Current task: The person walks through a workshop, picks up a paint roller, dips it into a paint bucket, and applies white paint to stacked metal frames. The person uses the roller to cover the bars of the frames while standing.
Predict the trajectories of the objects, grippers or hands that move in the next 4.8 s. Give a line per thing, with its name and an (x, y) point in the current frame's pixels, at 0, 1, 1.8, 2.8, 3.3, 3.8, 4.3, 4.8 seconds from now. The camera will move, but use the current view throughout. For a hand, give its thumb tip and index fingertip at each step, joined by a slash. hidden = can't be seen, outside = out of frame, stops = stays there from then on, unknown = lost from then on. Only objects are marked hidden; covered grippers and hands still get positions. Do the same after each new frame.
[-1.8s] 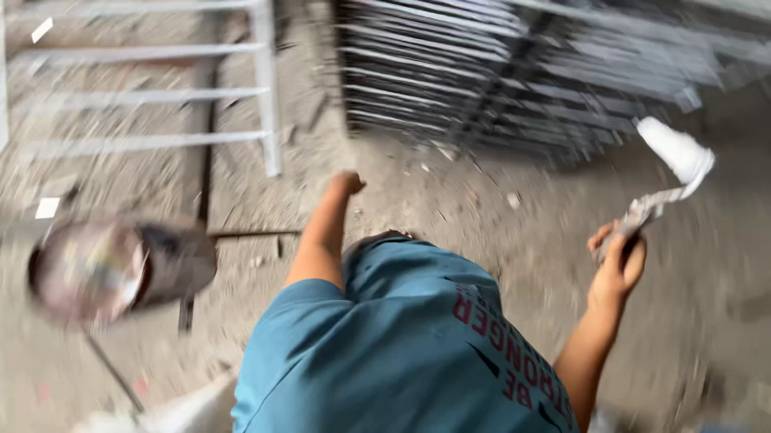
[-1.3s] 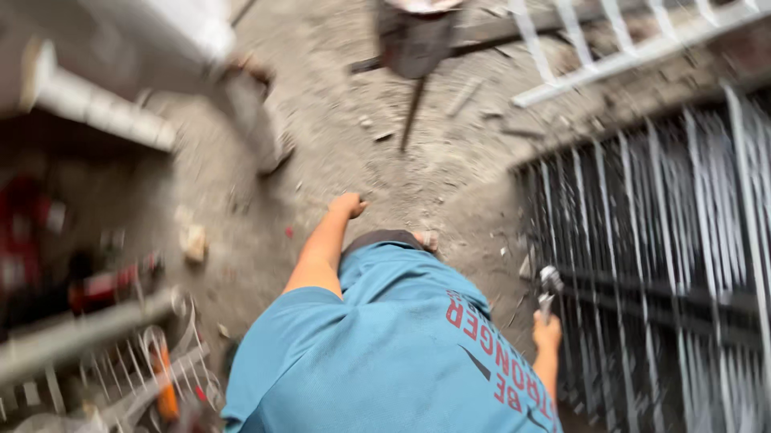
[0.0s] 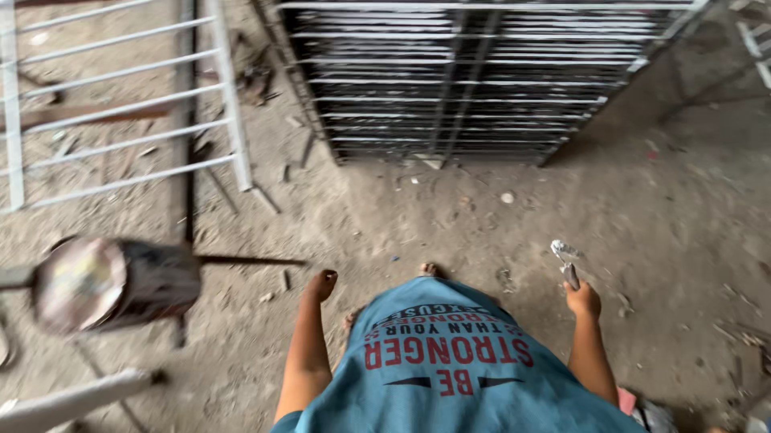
small white paint roller: (566, 261) outside outside outside outside outside outside outside
left hand: (343, 268)/(339, 266) outside outside outside outside outside outside outside
right hand: (553, 268)/(568, 267) outside outside outside outside outside outside outside

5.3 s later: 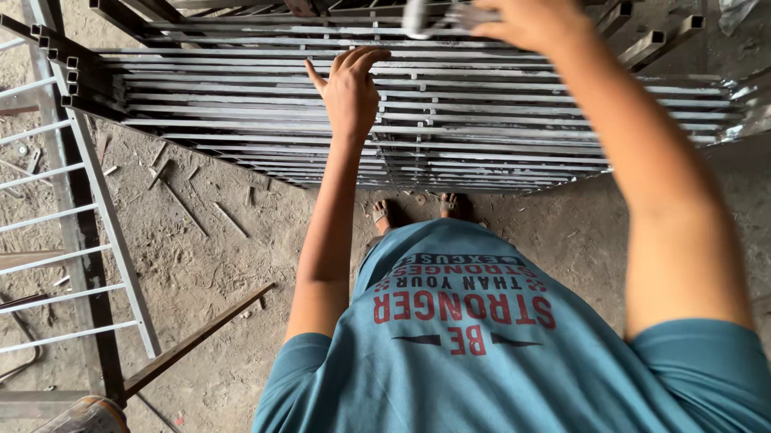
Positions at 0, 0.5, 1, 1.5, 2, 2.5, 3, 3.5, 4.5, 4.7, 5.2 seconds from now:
small white paint roller: (436, 22) (519, 31) (344, 33) (516, 44) (560, 101) (531, 89) (510, 59) (505, 58) (516, 82) (519, 97) (357, 65)
left hand: (358, 69)/(384, 54) (344, 80)/(367, 63) (307, 111)/(324, 96) (355, 89)/(375, 74) (401, 71)/(427, 59) (425, 60)/(454, 51) (430, 51)/(458, 47) (421, 55)/(451, 47) (425, 65)/(452, 51) (409, 76)/(435, 59) (327, 148)/(339, 127)
right hand: (475, 37)/(479, 17) (566, 43)/(567, 9) (383, 41)/(380, 16) (561, 62)/(560, 30) (580, 141)/(588, 121) (526, 120)/(547, 89) (501, 110)/(522, 70) (501, 103)/(518, 67) (511, 127)/(526, 89) (543, 140)/(548, 105) (393, 82)/(377, 55)

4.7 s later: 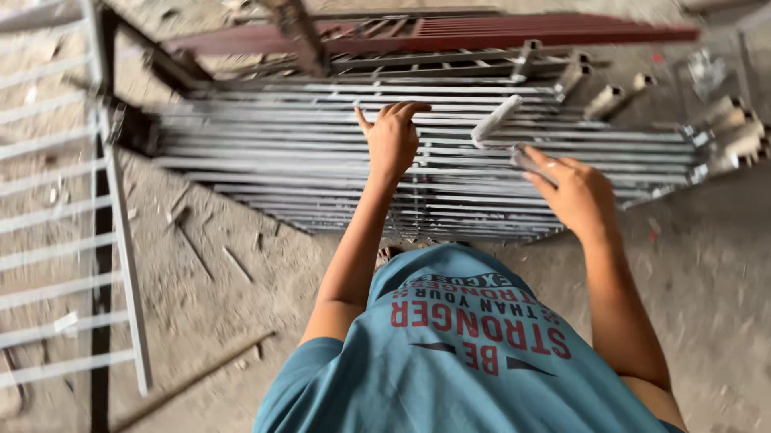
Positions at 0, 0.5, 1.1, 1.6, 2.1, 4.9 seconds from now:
small white paint roller: (501, 138) (359, 112) (270, 95) (282, 95) (244, 88) (570, 180)
left hand: (405, 122)/(427, 107) (330, 182)/(342, 164) (233, 183)/(244, 166) (195, 171)/(204, 155) (178, 163)/(188, 149) (131, 133)/(133, 112)
right hand: (525, 175)/(527, 145) (391, 126)/(377, 104) (298, 102)/(285, 85) (311, 110)/(299, 87) (273, 109)/(258, 86) (615, 201)/(613, 173)

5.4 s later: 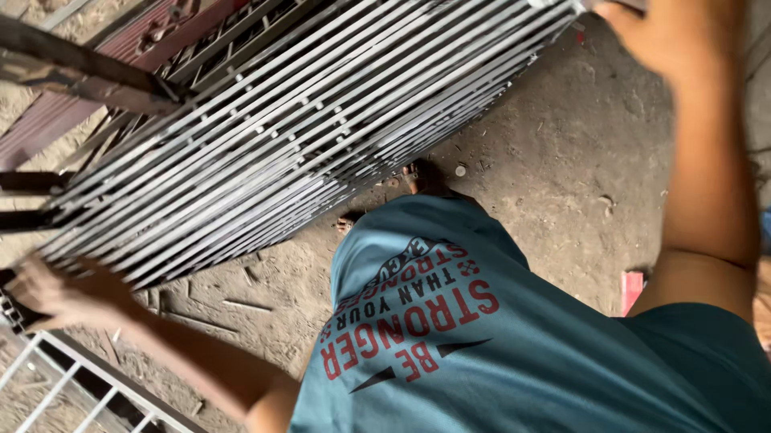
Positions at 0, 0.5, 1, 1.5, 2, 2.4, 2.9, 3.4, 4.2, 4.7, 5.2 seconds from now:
small white paint roller: (573, 6) outside outside outside outside outside (498, 22) (450, 26) (444, 38) (521, 103) (521, 104)
left hand: (73, 266)/(44, 248) (279, 106)/(282, 92) (316, 95)/(318, 82) (323, 87)/(326, 73) (345, 66)/(349, 54) (364, 68)/(370, 54) (343, 76)/(347, 63) (353, 68)/(359, 57) (332, 64)/(338, 49) (277, 101)/(282, 86) (302, 92)/(307, 79)
right hand: (594, 15)/(611, 0) (537, 32)/outside (547, 26)/outside (556, 12)/outside (566, 23)/outside (552, 22)/outside (517, 69)/(524, 34) (473, 79)/(478, 39) (463, 84)/(464, 47) (559, 137)/(568, 101) (556, 133)/(562, 108)

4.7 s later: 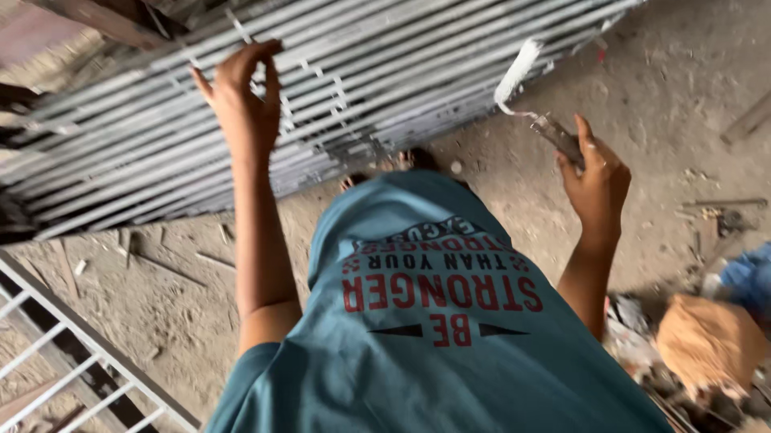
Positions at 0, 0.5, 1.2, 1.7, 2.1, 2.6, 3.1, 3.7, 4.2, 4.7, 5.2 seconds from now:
small white paint roller: (526, 111) (527, 112) (434, 55) (397, 88) (395, 143) (358, 157) (326, 167) (439, 155) (353, 164) (361, 196) (380, 170)
left hand: (272, 58)/(280, 43) (300, 54)/(308, 41) (269, 148)/(263, 139) unknown
right hand: (557, 153)/(574, 118) (556, 148)/(566, 123) (485, 92)/(484, 75) (447, 107)/(441, 83) (434, 155)/(426, 131) (384, 170)/(393, 155) (359, 177)/(366, 162) (464, 166)/(475, 153) (375, 171)/(382, 155) (387, 189)/(404, 179) (403, 173)/(422, 170)

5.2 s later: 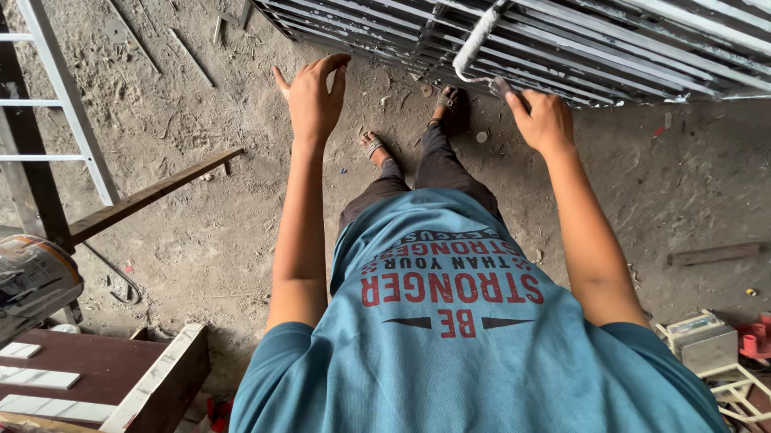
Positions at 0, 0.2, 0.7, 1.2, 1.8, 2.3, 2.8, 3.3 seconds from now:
small white paint roller: (482, 72) (448, 49) (446, 48) (490, 66) (537, 105) (467, 80) (342, 44) (264, 19)
left hand: (343, 65)/(349, 57) (366, 64)/(371, 56) (393, 58)/(400, 52) (388, 69)/(394, 62) (359, 72)/(366, 57) (271, 137)/(275, 127) (256, 276)/(253, 270) (259, 279)/(257, 275)
right hand: (506, 92)/(517, 105) (489, 67)/(496, 95) (483, 69)/(495, 99) (526, 87)/(532, 116) (557, 128)/(567, 155) (485, 93)/(504, 98) (370, 48)/(395, 26) (293, 18)/outside

